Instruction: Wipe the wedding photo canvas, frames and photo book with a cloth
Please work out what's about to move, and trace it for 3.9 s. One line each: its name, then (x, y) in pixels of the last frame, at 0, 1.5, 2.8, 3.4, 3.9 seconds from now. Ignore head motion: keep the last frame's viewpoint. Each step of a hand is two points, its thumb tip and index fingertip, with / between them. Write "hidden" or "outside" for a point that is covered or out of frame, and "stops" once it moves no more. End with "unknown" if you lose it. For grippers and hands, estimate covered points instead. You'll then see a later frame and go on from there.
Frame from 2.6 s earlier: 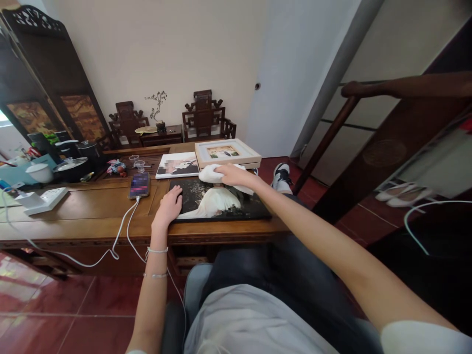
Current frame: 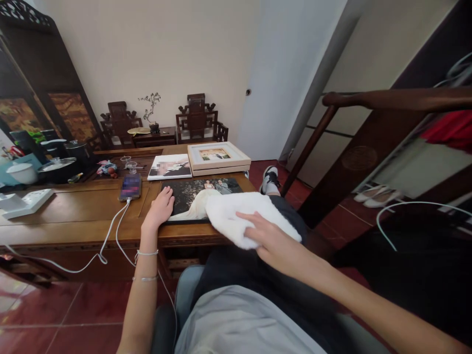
white fluffy cloth: (245, 216) (205, 177) (199, 183) (204, 196) (192, 203)
left hand: (173, 197)/(175, 190) (173, 198)/(176, 190) (172, 198)/(175, 190) (172, 197)/(175, 190) (164, 183)/(168, 179)
right hand: (264, 246)/(238, 242) (209, 186)/(198, 187) (197, 195)/(186, 196) (208, 211)/(195, 213) (197, 221)/(185, 228)

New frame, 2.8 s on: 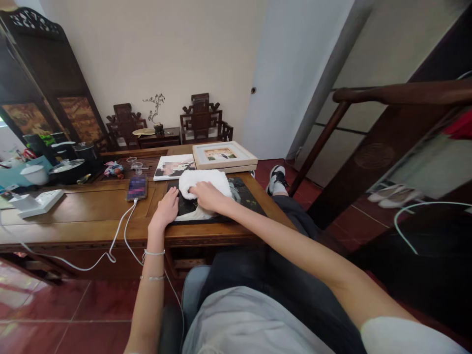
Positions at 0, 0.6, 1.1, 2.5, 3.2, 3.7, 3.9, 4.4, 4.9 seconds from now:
white fluffy cloth: (204, 183) (210, 196) (198, 203) (241, 191) (231, 174) (254, 210) (252, 214) (226, 173) (253, 217)
left hand: (177, 198)/(180, 190) (177, 197)/(180, 190) (170, 183)/(174, 179) (177, 197)/(181, 191) stops
right hand: (202, 195)/(192, 196) (214, 211)/(201, 213) (203, 221)/(191, 228) (258, 210)/(240, 212) (243, 180)/(230, 180) (276, 232)/(259, 237) (280, 238)/(262, 243) (238, 178)/(226, 180) (279, 243)/(256, 246)

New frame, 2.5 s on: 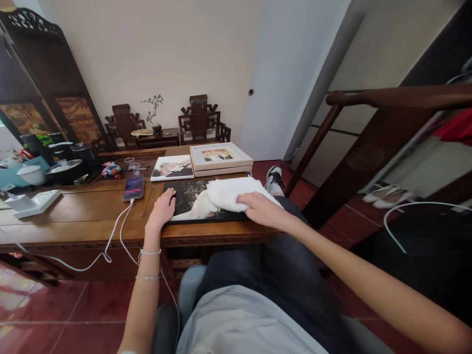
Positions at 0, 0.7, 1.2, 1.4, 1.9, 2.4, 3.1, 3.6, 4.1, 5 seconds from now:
white fluffy cloth: (236, 192) (226, 175) (248, 210) (246, 214) (222, 174) (247, 217) (217, 179) (224, 210) (205, 175) (197, 178)
right hand: (252, 210)/(235, 212) (238, 181)/(226, 181) (269, 231)/(253, 236) (272, 237)/(255, 242) (233, 179)/(222, 180) (271, 242)/(249, 245) (222, 190)/(209, 191) (235, 234)/(218, 236) (207, 184)/(198, 186) (199, 185)/(190, 188)

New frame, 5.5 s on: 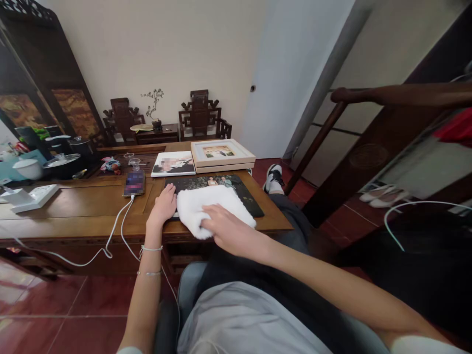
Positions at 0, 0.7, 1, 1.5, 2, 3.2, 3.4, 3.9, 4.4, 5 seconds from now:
white fluffy cloth: (210, 207) (195, 188) (204, 213) (197, 176) (201, 174) (224, 177) (228, 178) (243, 205) (223, 171) (247, 211)
left hand: (174, 194)/(177, 188) (166, 181)/(169, 175) (173, 184)/(175, 181) (177, 194)/(180, 189) stops
right hand: (217, 231)/(201, 233) (193, 201)/(184, 205) (226, 234)/(213, 243) (196, 183)/(185, 183) (208, 178)/(198, 178) unknown

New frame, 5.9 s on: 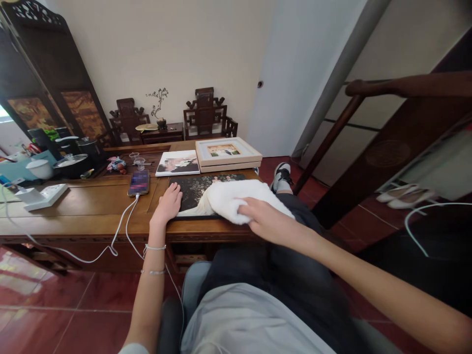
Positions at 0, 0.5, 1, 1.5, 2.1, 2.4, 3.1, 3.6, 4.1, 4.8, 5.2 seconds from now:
white fluffy cloth: (242, 200) (229, 188) (227, 185) (224, 199) (217, 186) (224, 211) (206, 176) (219, 205) (200, 182) (217, 180) (186, 173)
left hand: (180, 193)/(182, 186) (180, 193)/(182, 187) (181, 192)/(182, 187) (181, 193)/(183, 186) (180, 193)/(182, 186) (180, 193)/(183, 186) (180, 193)/(182, 186) (180, 193)/(183, 186) (175, 181)/(178, 174) (181, 193)/(184, 187) (180, 192)/(185, 187)
right hand: (255, 220)/(239, 223) (238, 202)/(224, 204) (232, 200)/(220, 202) (230, 220)/(214, 221) (217, 200)/(205, 201) (232, 237)/(214, 239) (204, 187)/(194, 189) (230, 228)/(212, 230) (199, 195)/(190, 198) (222, 192)/(210, 194) (181, 178)/(177, 180)

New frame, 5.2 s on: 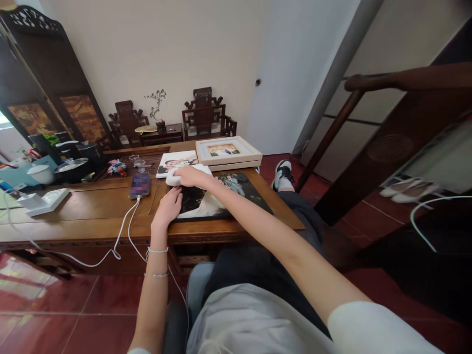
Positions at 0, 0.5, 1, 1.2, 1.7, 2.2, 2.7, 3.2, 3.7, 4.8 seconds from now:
white fluffy cloth: (186, 174) (225, 174) (258, 207) (254, 206) (235, 169) (263, 211) (233, 172) (248, 205) (228, 177) (220, 171)
right hand: (182, 180)/(178, 181) (238, 178)/(226, 179) (279, 232)/(259, 236) (279, 228)/(262, 233) (250, 175)/(244, 176) (296, 234)/(282, 239) (247, 181)/(233, 183) (265, 230)/(245, 233) (233, 187)/(220, 188) (222, 180)/(212, 184)

